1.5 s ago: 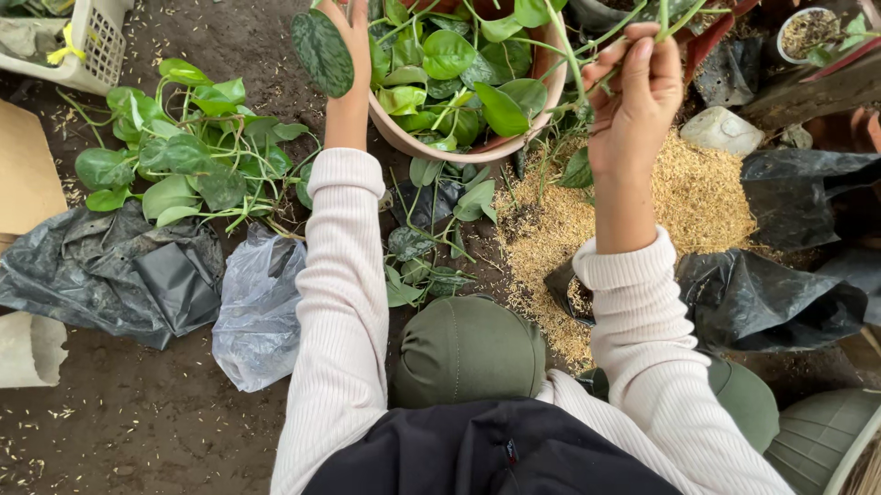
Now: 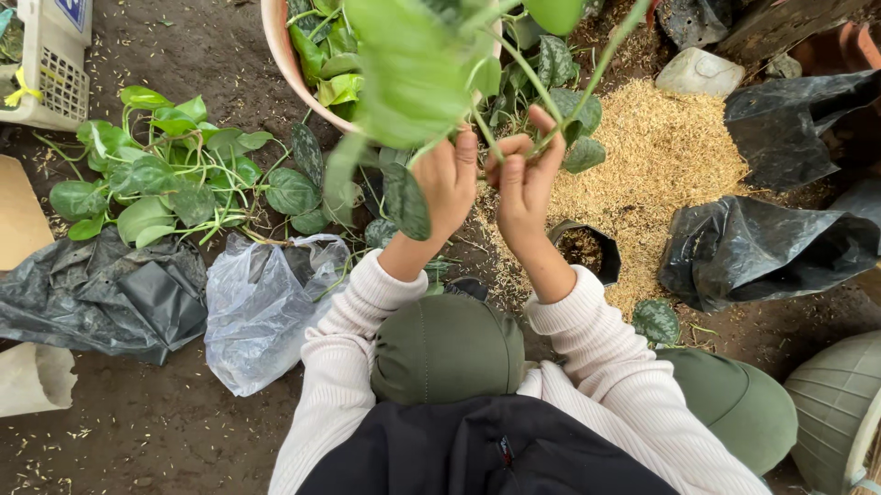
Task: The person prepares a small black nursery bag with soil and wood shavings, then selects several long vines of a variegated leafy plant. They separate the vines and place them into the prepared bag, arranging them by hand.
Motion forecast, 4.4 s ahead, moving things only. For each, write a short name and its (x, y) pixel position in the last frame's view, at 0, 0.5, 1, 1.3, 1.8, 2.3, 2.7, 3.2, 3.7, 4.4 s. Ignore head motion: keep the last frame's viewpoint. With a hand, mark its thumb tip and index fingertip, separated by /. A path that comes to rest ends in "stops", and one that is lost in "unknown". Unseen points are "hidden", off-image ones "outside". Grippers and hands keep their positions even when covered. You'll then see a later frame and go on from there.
bunch of variegated leafy vine cuttings: (461, 76) (289, 94) (438, 145) (398, 160) (403, 206) (465, 121) (487, 114) (473, 121) (404, 67) (478, 56)
left hand: (468, 136)/(463, 121) (418, 180)/(426, 175) (450, 206)/(467, 211) (486, 201)/(481, 194) (485, 217)/(495, 191) (463, 210)/(478, 185) (506, 195)/(515, 164) (477, 172)/(473, 145) (385, 93)/(359, 79) (513, 108)/(512, 90)
right hand: (513, 147)/(543, 104) (621, 117)/(639, 76) (495, 174)/(489, 135) (474, 194)/(473, 180) (494, 191)/(475, 164) (476, 203)/(469, 182) (506, 198)/(516, 154) (492, 167)/(458, 146) (446, 180)/(435, 142) (492, 135)/(495, 101)

